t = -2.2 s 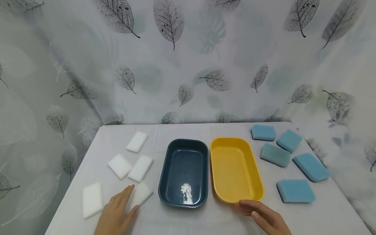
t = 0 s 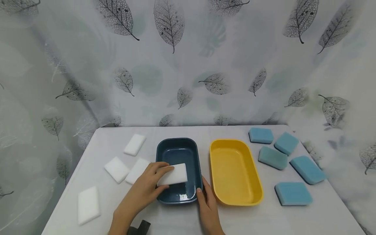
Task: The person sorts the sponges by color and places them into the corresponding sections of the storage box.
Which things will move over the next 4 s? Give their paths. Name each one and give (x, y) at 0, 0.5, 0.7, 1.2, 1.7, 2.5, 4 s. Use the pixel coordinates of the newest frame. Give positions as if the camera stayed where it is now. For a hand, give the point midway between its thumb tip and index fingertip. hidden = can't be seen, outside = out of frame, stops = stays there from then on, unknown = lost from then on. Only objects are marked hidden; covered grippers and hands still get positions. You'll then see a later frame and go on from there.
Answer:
white sponge: (173, 174) (179, 181) (181, 185) (182, 190) (181, 191) (178, 190) (178, 190)
left hand: (173, 178) (178, 184) (181, 190) (182, 192) (181, 192) (152, 158) (142, 160)

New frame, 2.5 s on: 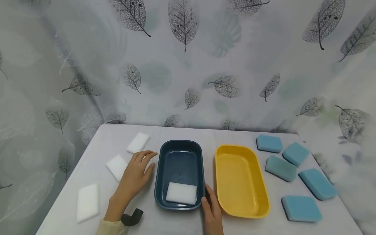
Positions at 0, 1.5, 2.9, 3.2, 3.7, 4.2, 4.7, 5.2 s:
white sponge: hidden (145, 165) (140, 160) (142, 160) (143, 153) (150, 154) (161, 153) (174, 156)
left hand: (156, 159) (146, 161) (138, 155) (140, 155) (140, 154) (147, 157) (157, 155) (167, 158)

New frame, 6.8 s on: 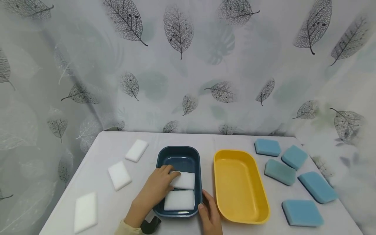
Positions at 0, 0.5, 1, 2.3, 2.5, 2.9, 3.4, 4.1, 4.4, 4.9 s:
white sponge: (119, 176) (119, 176) (119, 176) (119, 176) (119, 176) (119, 176) (122, 180) (119, 179) (119, 176) (124, 159)
left hand: (178, 181) (179, 183) (180, 187) (169, 170) (143, 161) (124, 167) (117, 170) (114, 169) (111, 168) (113, 163)

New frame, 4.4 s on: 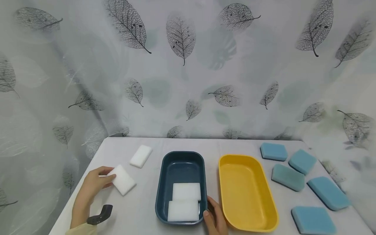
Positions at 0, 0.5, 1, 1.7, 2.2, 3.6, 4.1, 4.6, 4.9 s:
white sponge: (122, 180) (126, 164) (139, 161) (166, 162) (182, 164) (186, 169) (188, 173) stops
left hand: (115, 173) (117, 167) (130, 166) (157, 158) (174, 162) (180, 171) (182, 175) stops

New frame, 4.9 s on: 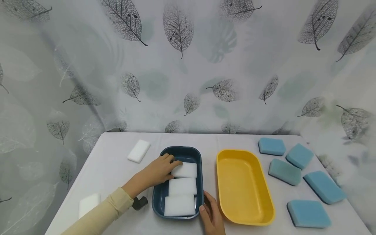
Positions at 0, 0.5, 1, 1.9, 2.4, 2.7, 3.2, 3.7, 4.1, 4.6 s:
white sponge: (139, 151) (139, 151) (139, 151) (139, 151) (139, 151) (138, 150) (138, 151) (141, 150) (143, 148) (151, 149)
left hand: (180, 171) (180, 171) (173, 161) (143, 152) (140, 155) (139, 155) (138, 155) (141, 154) (142, 152) (147, 153)

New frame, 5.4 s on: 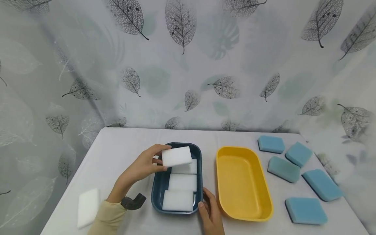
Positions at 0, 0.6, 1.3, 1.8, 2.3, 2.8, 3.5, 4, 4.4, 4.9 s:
white sponge: (177, 157) (186, 168) (186, 171) stops
left hand: (170, 159) (180, 168) (181, 170) (180, 172) (180, 172) (175, 169) (154, 176) (112, 174) (93, 183) (88, 196)

